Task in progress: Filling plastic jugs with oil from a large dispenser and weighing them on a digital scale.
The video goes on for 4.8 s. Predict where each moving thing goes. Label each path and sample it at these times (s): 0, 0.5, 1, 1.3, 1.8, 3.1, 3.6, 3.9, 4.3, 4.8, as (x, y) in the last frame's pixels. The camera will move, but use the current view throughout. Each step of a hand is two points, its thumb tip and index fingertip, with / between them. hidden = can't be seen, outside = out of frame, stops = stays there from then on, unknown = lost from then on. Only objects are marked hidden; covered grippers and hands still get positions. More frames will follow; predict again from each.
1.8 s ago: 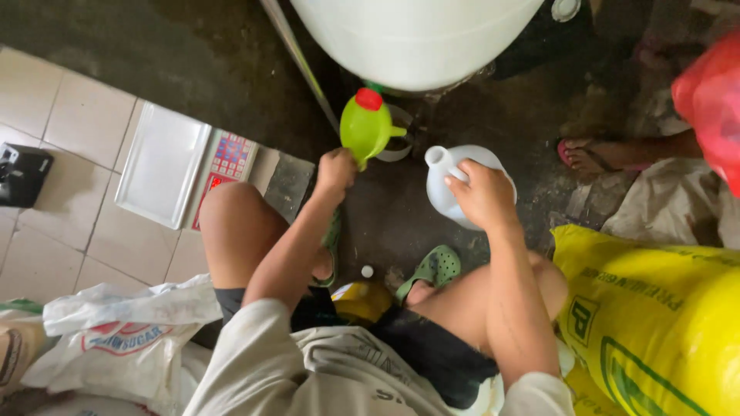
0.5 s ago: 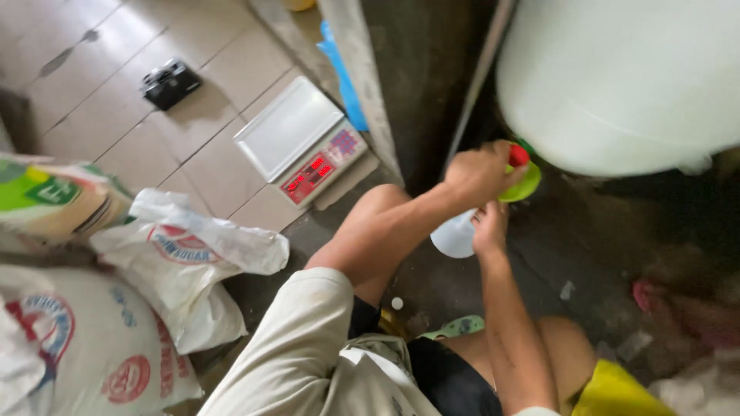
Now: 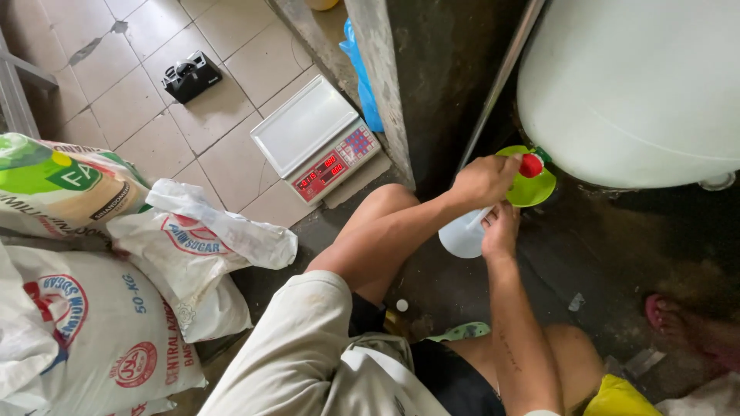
left hand: (524, 158)/(514, 178) (532, 177)/(514, 172) (530, 175)/(507, 172) (527, 172)/(505, 175) (527, 166)/(506, 178) (528, 166)/(505, 176) (526, 164)/(505, 177) (525, 162)/(505, 174) (538, 168)/(517, 166) (535, 167)/(515, 177)
right hand: (500, 196)/(504, 190) (489, 209)/(498, 202) (490, 201)/(500, 191) (493, 195)/(500, 190) (492, 191)/(503, 182) (492, 192)/(496, 186) (491, 188)/(497, 185) (491, 190)/(492, 190) (493, 195)/(487, 200) (503, 190)/(501, 185)

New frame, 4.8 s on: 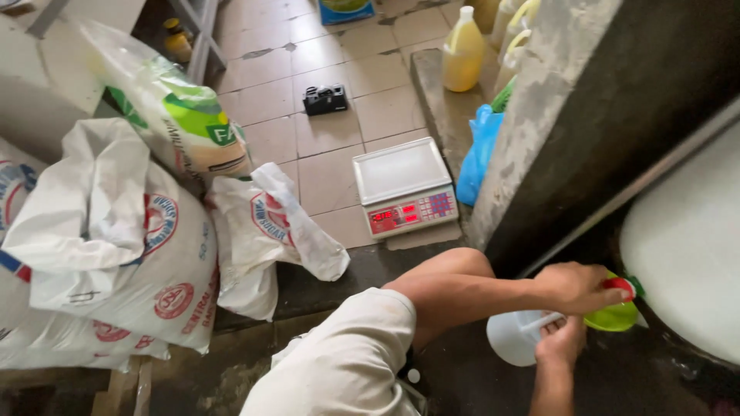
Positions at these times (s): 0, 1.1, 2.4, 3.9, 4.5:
lime green funnel: (610, 310) (608, 308) (594, 310) stops
left hand: (631, 292)/(600, 295) (628, 299)/(601, 290) (613, 291)/(586, 295) stops

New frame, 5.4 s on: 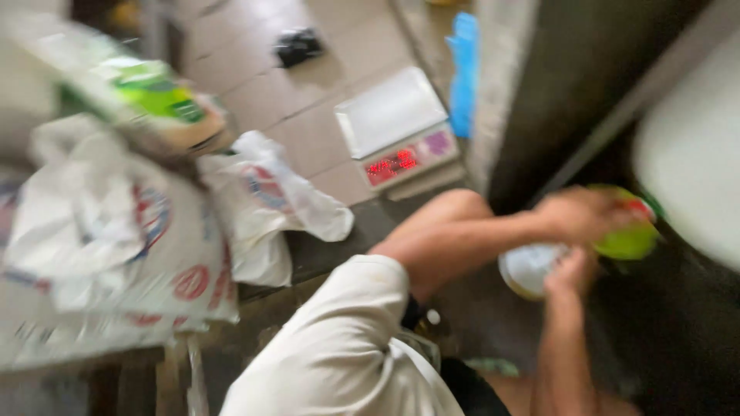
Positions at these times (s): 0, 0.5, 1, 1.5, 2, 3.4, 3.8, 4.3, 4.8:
translucent plastic jug: (534, 267) (543, 281) stops
lime green funnel: (624, 231) (645, 248) (648, 250) (648, 249) (647, 251) (648, 250) (646, 250) (649, 255) (640, 254)
red dispenser tap knob: (637, 211) (654, 229) (656, 228) (654, 226) (653, 227) (654, 227) (653, 228) (654, 228) (649, 223)
left hand: (650, 214)/(630, 222) (666, 232)/(629, 246) (664, 228)/(645, 236) (662, 226)/(643, 235) (661, 226)/(635, 240) (665, 230)/(638, 239) (667, 233)/(628, 239) (665, 235)/(633, 233) (613, 225)/(608, 211)
right hand: (574, 240)/(573, 241) (597, 247)/(598, 241) (601, 244)/(596, 245) (601, 245)/(593, 243) (598, 244)/(593, 243) (599, 252)/(598, 247) (600, 250)/(597, 249) (592, 248)/(594, 249) (574, 259)/(582, 257)

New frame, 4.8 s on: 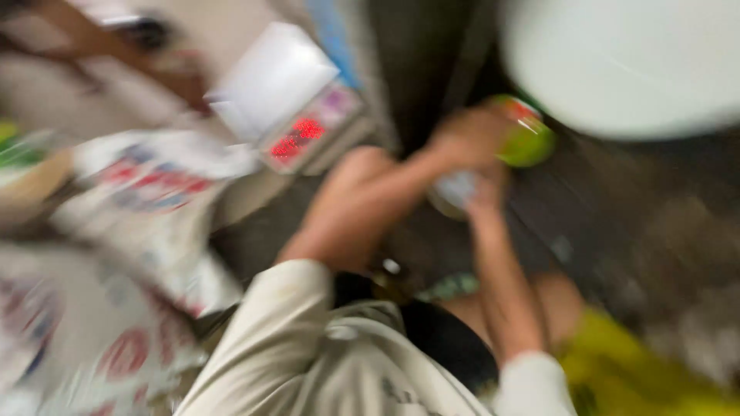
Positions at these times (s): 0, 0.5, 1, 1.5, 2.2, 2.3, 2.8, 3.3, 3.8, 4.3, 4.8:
lime green funnel: (523, 139) (508, 134) (505, 131) stops
left hand: (493, 126)/(485, 115) (509, 108)/(486, 131) (513, 112)/(486, 128) (509, 106)/(487, 133) (514, 122)/(488, 119) (513, 124)/(488, 116) (515, 117)/(487, 122) (511, 106)/(488, 133) (510, 107)/(491, 136) (509, 106)/(493, 139) (513, 111)/(483, 125)
right hand: (476, 164)/(482, 160) (479, 148)/(480, 136) (476, 149)/(475, 139) (477, 146)/(474, 135) (475, 151)/(473, 151) (475, 152)/(473, 152) (477, 152)/(475, 154) (477, 149)/(476, 142) (477, 148)/(477, 136) (475, 150)/(473, 141) (476, 147)/(472, 142)

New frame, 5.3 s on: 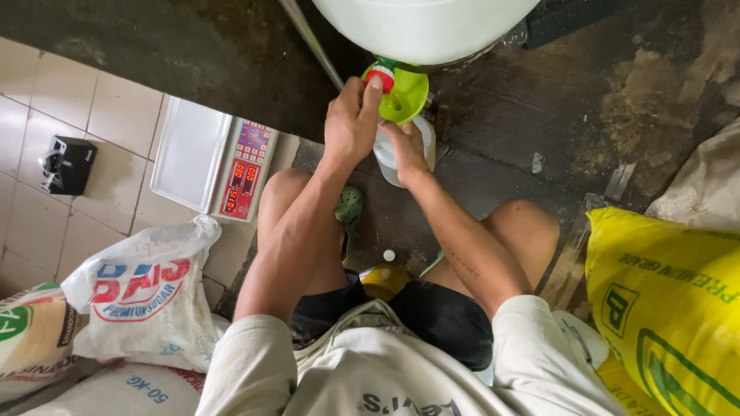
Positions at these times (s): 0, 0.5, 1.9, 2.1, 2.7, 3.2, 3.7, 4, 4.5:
translucent plastic jug: (402, 154) (404, 153) (424, 147) stops
left hand: (378, 82)/(365, 107) (375, 82)/(362, 111) (380, 89)/(366, 95) (361, 79)/(373, 105) (352, 75)/(380, 111) (371, 83)/(368, 98) (383, 89)/(361, 87) (370, 79)/(377, 106) (373, 81)/(376, 109)
right hand: (381, 120)/(383, 106) (380, 120)/(381, 109) (371, 119)/(379, 113) stops

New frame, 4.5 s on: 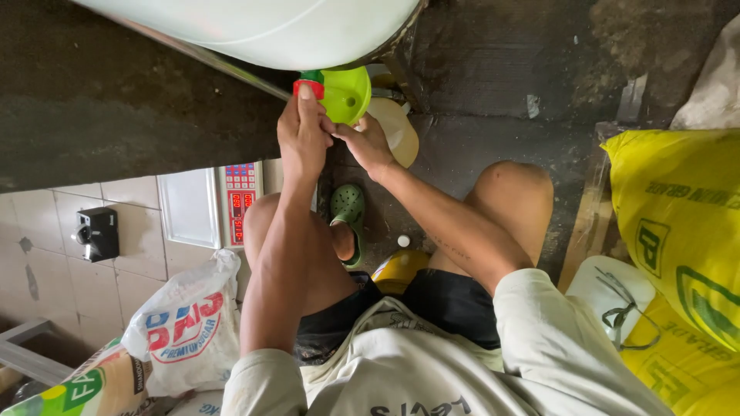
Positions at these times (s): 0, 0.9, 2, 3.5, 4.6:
translucent plastic jug: (390, 133) (369, 195) (367, 216) (377, 141) (356, 183)
lime green funnel: (342, 96) (334, 148) (269, 226) (367, 111) (367, 111)
red dispenser tap knob: (308, 89) (308, 69) stops
left hand: (303, 89)/(321, 113) (286, 151)/(274, 156) (258, 222)/(263, 235) (361, 130)/(362, 133) (289, 230)/(280, 230)
right hand: (318, 123)/(328, 116) (354, 168)/(360, 159) (400, 166)/(387, 186) (454, 100)/(424, 137) (387, 142)/(397, 158)

